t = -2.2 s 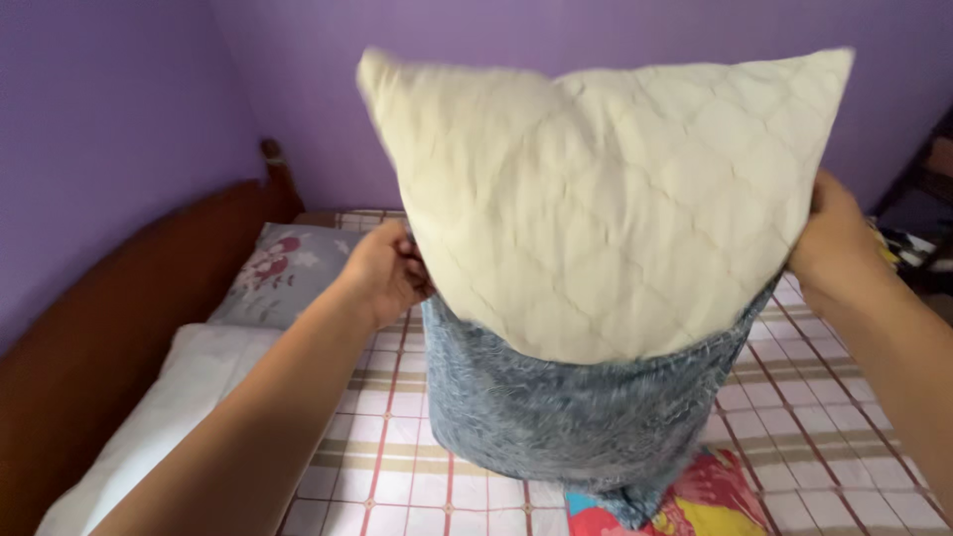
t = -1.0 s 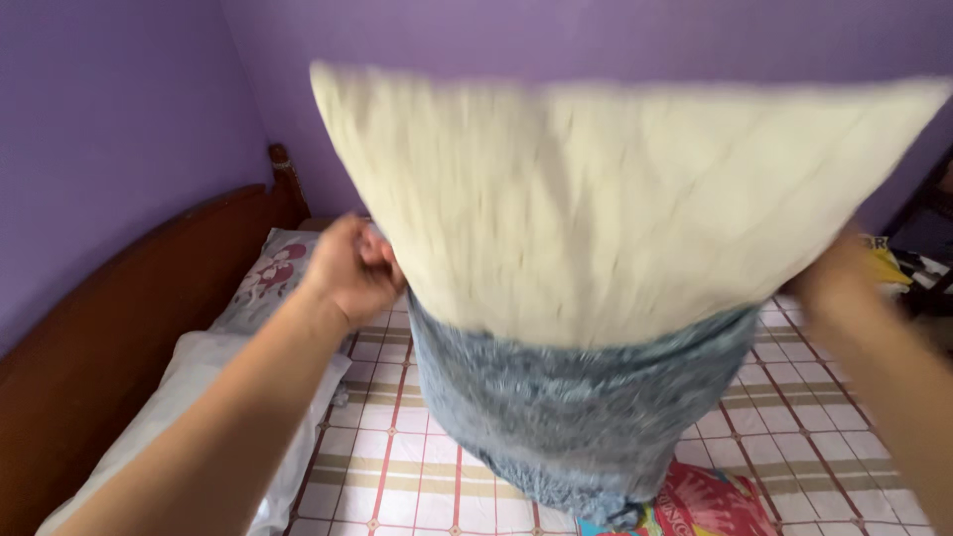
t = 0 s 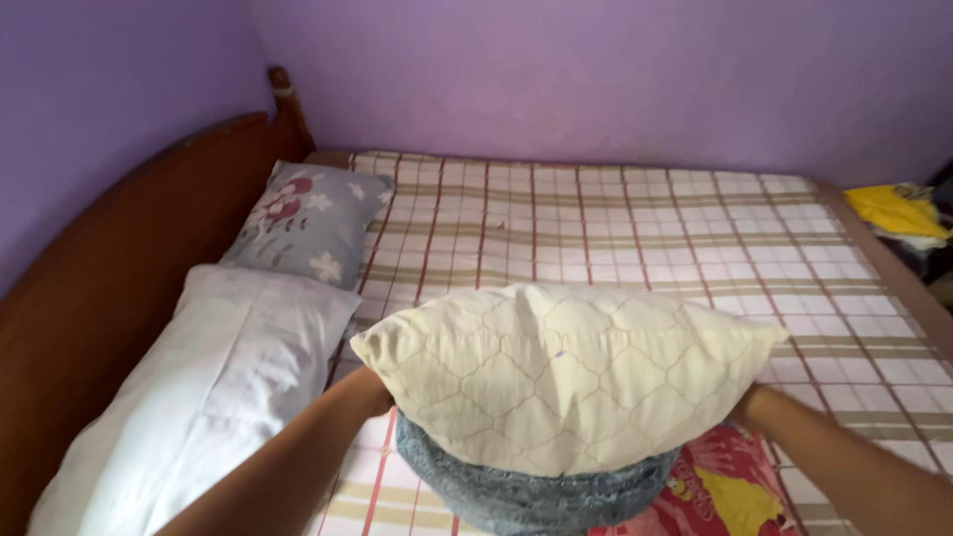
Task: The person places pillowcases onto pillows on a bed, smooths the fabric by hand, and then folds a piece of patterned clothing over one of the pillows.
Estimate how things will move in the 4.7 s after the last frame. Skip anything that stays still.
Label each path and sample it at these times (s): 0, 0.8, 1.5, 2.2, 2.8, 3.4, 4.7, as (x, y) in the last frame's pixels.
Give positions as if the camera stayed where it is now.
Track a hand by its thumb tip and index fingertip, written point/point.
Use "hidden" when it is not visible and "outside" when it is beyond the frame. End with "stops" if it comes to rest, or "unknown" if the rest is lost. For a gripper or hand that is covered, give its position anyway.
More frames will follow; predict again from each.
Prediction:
cream quilted pillow: (558, 387) (545, 333) (536, 341) (571, 255) (600, 261) (621, 252) (593, 263)
blue patterned pillowcase: (536, 499) (518, 448) (524, 456) (551, 399) (565, 396) (555, 387) (537, 374)
left hand: (441, 349)/(457, 356) (408, 288)/(411, 271) (379, 350)/(378, 332) (363, 220)/(386, 214) (358, 187)/(377, 191) (368, 155)/(382, 172) (291, 123)/(291, 133)
right hand: (654, 384)/(655, 352) (658, 320)/(652, 279) (666, 268)/(672, 213) (760, 157)/(734, 165) (796, 177)/(770, 164) (799, 155)/(791, 140) (825, 126)/(799, 139)

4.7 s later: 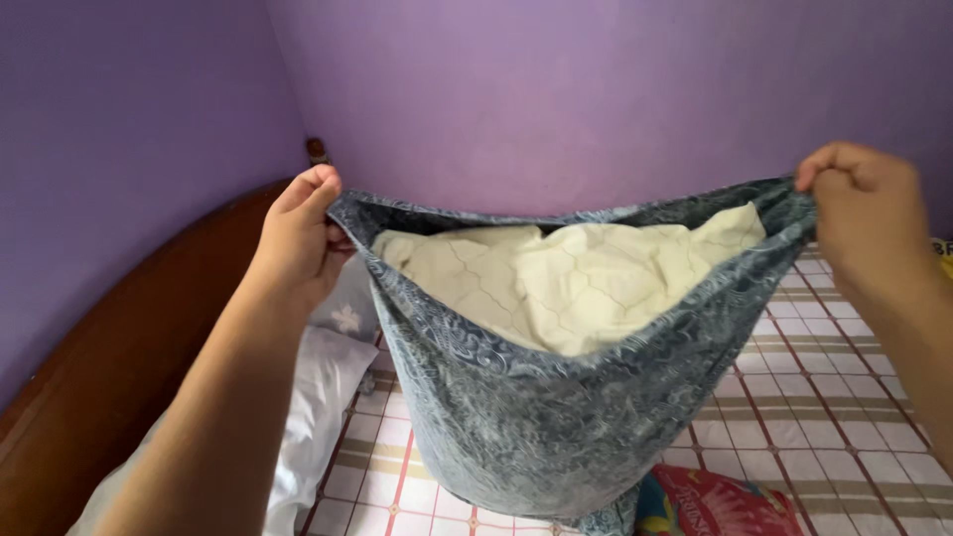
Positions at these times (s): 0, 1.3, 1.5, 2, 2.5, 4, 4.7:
cream quilted pillow: (566, 290) outside outside hidden hidden hidden hidden
blue patterned pillowcase: (551, 417) (473, 484) (473, 484) (473, 484) (472, 494) (473, 519) (477, 492)
left hand: (337, 185)/(338, 194) outside outside outside/(431, 499) (417, 493)/(393, 470) (380, 408)/(374, 418) (407, 417)/(422, 412)
right hand: (808, 186)/(785, 197) outside/(663, 530) outside/(623, 528) (473, 519)/(483, 458) (528, 458)/(522, 453) (517, 359)/(520, 361) (465, 350)/(469, 351)

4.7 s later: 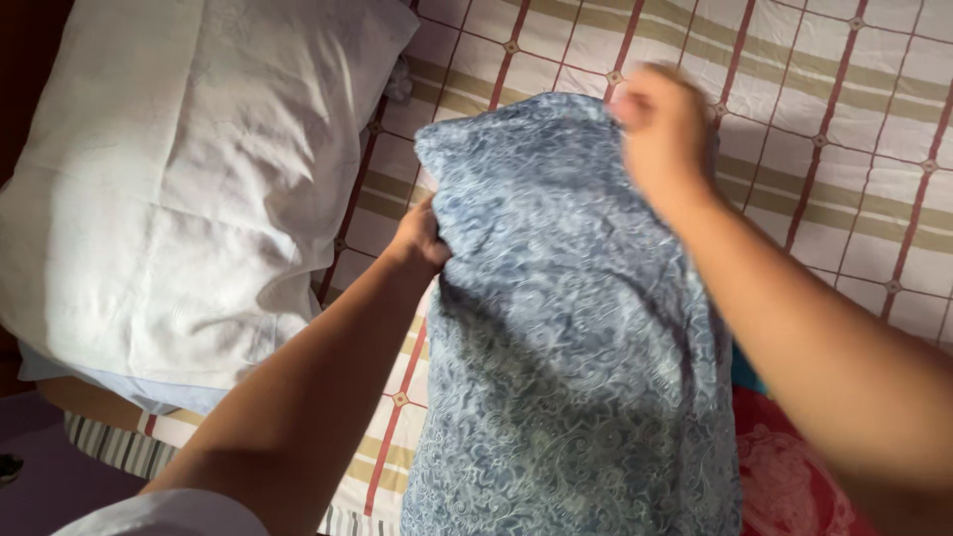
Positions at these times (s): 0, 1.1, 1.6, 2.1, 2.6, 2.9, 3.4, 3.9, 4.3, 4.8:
blue patterned pillowcase: (573, 335) (558, 327) (564, 395) outside outside hidden hidden hidden hidden outside
left hand: (449, 190)/(475, 184) (458, 530)/(426, 473) outside unknown
right hand: (610, 115)/(618, 118) (681, 493)/(667, 465) (726, 509)/(735, 462) unknown

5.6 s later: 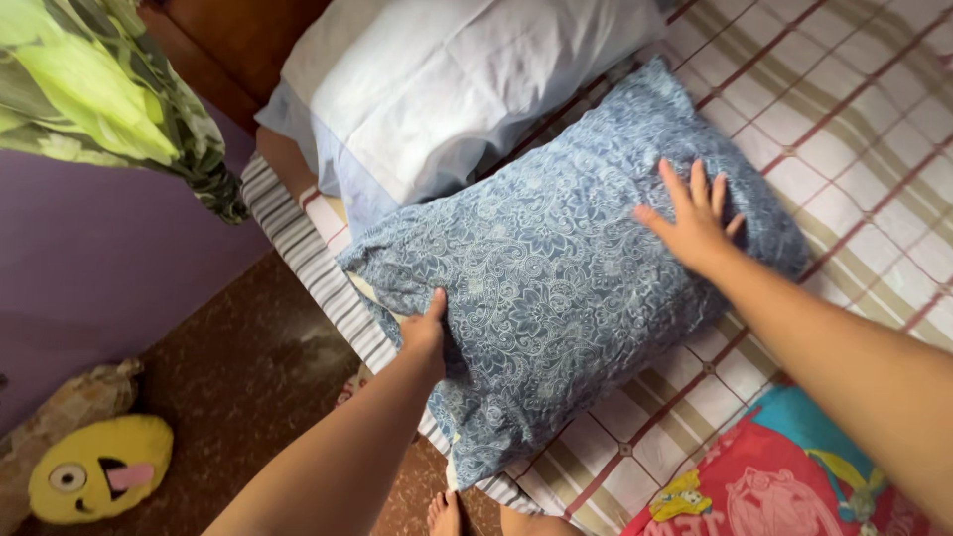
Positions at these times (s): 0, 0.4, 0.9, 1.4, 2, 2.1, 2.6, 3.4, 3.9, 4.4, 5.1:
blue patterned pillowcase: (573, 275) (570, 255) (553, 245) (580, 262) (612, 251) (609, 265) (554, 344) (562, 290) (546, 295) (540, 304) (487, 468)
left hand: (442, 294)/(446, 315) (380, 279)/(384, 301) (315, 278)/(323, 298) (432, 380)/(445, 392) (408, 416)/(413, 411) (360, 419)/(369, 407) (357, 465)/(352, 465) (431, 271)/(373, 261) (343, 282)/(337, 289) (313, 318)/(318, 325) (303, 375)/(307, 351)
right hand: (638, 214)/(663, 167) (683, 114)/(696, 109) (679, 92)/(674, 86) (784, 234)/(781, 240) (813, 290)/(798, 290) (800, 332)/(792, 331) (791, 360)/(816, 341) (633, 197)/(659, 165) (714, 207)/(723, 200) (665, 363)/(674, 363) (589, 411)/(596, 350)

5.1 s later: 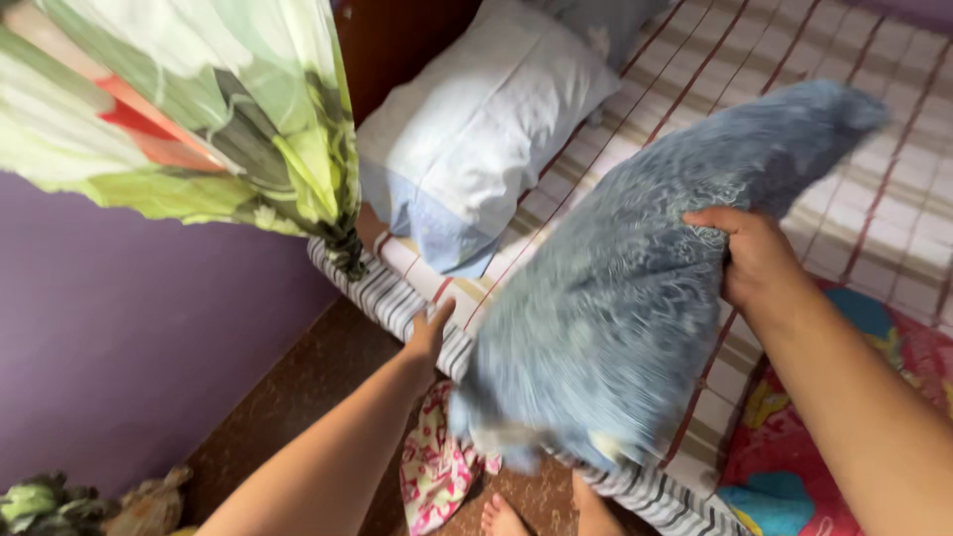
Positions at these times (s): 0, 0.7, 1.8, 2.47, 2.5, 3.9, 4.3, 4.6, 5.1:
blue patterned pillowcase: (640, 275) (606, 211) (601, 69) outside outside stops
left hand: (450, 304)/(425, 308) (405, 200)/(424, 209) outside outside outside (458, 136)/(460, 94) (566, 126)/(590, 110) (652, 225)/(691, 217) outside
right hand: (697, 215)/(681, 203) (725, 88)/(721, 87) outside outside outside (535, 162)/(535, 165) (597, 150)/(592, 151) (675, 257)/(670, 251) outside

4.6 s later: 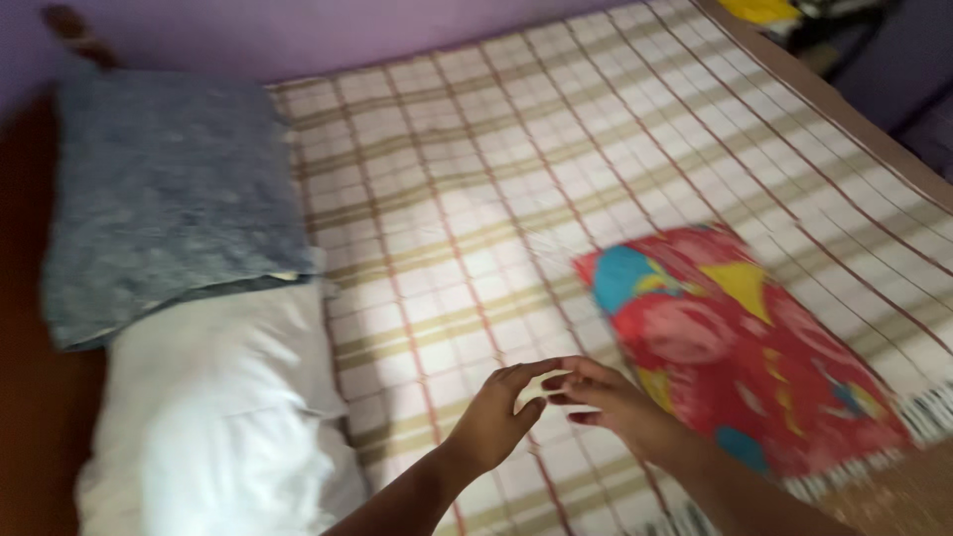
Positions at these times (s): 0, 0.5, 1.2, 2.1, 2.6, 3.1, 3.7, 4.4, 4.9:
left hand: (541, 405)/(554, 361) outside unknown
right hand: (572, 388)/(555, 375) outside unknown

